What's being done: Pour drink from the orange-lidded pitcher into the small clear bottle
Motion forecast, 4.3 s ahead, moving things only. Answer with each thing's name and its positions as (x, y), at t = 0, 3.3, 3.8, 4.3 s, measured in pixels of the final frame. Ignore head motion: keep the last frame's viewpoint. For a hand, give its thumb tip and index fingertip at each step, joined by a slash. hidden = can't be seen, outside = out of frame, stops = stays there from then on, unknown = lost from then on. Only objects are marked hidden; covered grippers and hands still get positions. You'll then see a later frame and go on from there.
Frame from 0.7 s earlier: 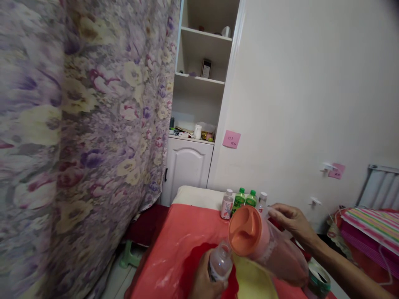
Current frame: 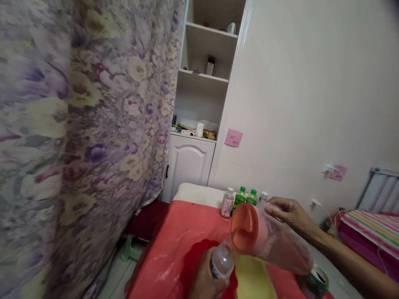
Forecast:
clear pitcher with orange lid: (272, 241) (275, 233) stops
right hand: (265, 208)/(266, 213) (261, 200)/(265, 207) stops

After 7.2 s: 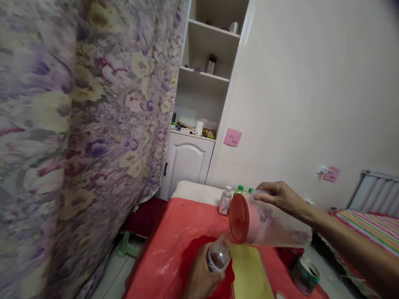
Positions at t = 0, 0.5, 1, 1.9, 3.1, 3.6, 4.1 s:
clear pitcher with orange lid: (269, 224) (264, 228) (261, 237) (259, 250) (263, 251) stops
small clear bottle: (218, 257) (217, 256) (215, 256) (211, 251) (213, 250) (215, 255) (216, 256)
white bottle cap: (280, 297) (280, 297) (280, 297) (280, 297) hidden outside (257, 272)
right hand: (254, 196)/(257, 201) (252, 199)/(255, 204) (260, 204)/(260, 210) (287, 237)/(288, 251) (278, 298)/(277, 287) outside/(282, 298) (247, 273)/(239, 254)

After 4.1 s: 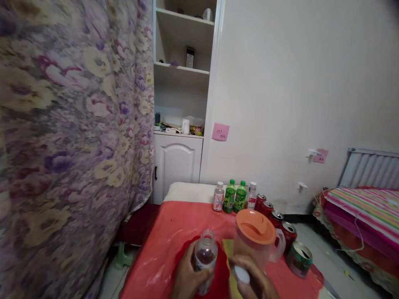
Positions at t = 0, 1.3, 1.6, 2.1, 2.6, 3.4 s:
white bottle cap: (242, 274) (208, 242) (210, 239) (208, 240) (206, 238) (207, 234)
left hand: (210, 268)/(206, 242) (212, 282)/(210, 248) (210, 281)/(211, 247) (210, 280)/(210, 248) (209, 277)/(209, 245) (210, 272)/(206, 243)
right hand: (235, 274)/(228, 253) (216, 251)/(209, 247) (208, 250)/(213, 235) (210, 254)/(211, 233) (210, 248)/(207, 233) (208, 245)/(206, 234)

